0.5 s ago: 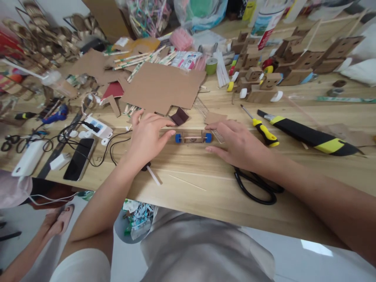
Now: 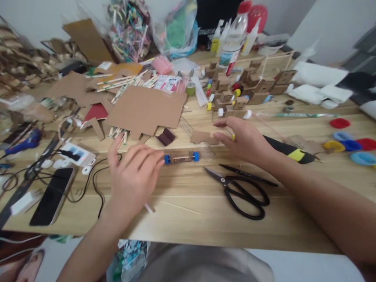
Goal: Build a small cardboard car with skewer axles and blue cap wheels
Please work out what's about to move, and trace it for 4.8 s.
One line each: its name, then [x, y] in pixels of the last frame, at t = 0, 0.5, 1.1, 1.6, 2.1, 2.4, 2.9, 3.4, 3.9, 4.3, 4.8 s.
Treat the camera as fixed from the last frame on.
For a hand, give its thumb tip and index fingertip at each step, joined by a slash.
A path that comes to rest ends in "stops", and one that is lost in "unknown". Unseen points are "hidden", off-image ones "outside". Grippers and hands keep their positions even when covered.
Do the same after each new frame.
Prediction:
folded cardboard piece with maroon inside: [166, 137] [166, 137] [179, 147] [177, 154] [176, 157] [177, 156] [177, 154] [176, 156] [182, 158] stops
left hand: [161, 158]/[167, 159] [166, 161]/[171, 168] [159, 154]/[163, 152] [170, 163]/[169, 159] [169, 164]/[168, 164] [168, 162]/[169, 162] [166, 161]/[168, 160] [166, 159]/[169, 152] [171, 159]/[179, 153] [171, 159]/[179, 150] [174, 161]/[180, 153]
right hand: [213, 133]/[210, 129] [176, 133]/[180, 137] [186, 137]/[186, 145] [185, 150]/[185, 156] [184, 159]/[183, 163] [181, 160]/[180, 156] [180, 160]/[178, 152] [181, 162]/[177, 156] [181, 163]/[177, 155] [191, 161]/[184, 149] [191, 160]/[182, 147]

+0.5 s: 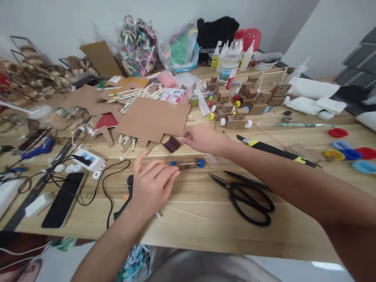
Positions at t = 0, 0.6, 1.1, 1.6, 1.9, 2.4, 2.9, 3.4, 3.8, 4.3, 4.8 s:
folded cardboard piece with maroon inside: [172, 144] [185, 154] [183, 161] [182, 163] [183, 162] [183, 161] [182, 162] [188, 164] stops
left hand: [174, 167]/[178, 173] [167, 160]/[170, 158] [176, 169]/[176, 165] [175, 170]/[175, 170] [174, 168]/[175, 168] [172, 167]/[174, 166] [172, 165]/[175, 159] [177, 166]/[185, 160] [177, 165]/[184, 157] [180, 167]/[185, 160] [179, 166]/[185, 160]
right hand: [182, 141]/[185, 145] [191, 145]/[191, 152] [190, 157]/[190, 162] [190, 165]/[189, 169] [187, 166]/[186, 162] [185, 166]/[184, 159] [187, 168]/[183, 162] [187, 169]/[183, 162] [197, 168]/[189, 156] [196, 167]/[188, 154] [193, 166]/[185, 157]

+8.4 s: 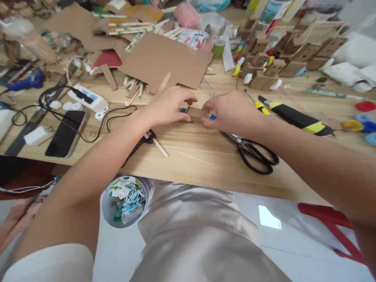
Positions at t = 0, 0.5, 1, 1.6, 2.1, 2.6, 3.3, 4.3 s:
right hand: [203, 119]/[202, 118] [201, 119]/[202, 117] [202, 118]/[204, 115] [202, 118]/[199, 113] [207, 111]/[201, 104] [215, 108]/[208, 101] [218, 112]/[209, 107] [205, 117]/[197, 106]

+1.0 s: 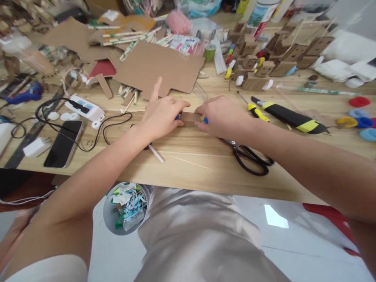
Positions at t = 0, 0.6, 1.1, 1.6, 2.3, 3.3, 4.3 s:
right hand: [196, 122]/[198, 118] [196, 121]/[194, 117] [200, 115]/[195, 107] [208, 112]/[201, 105] [211, 115]/[203, 110] [199, 121]/[191, 110] [200, 119]/[193, 107]

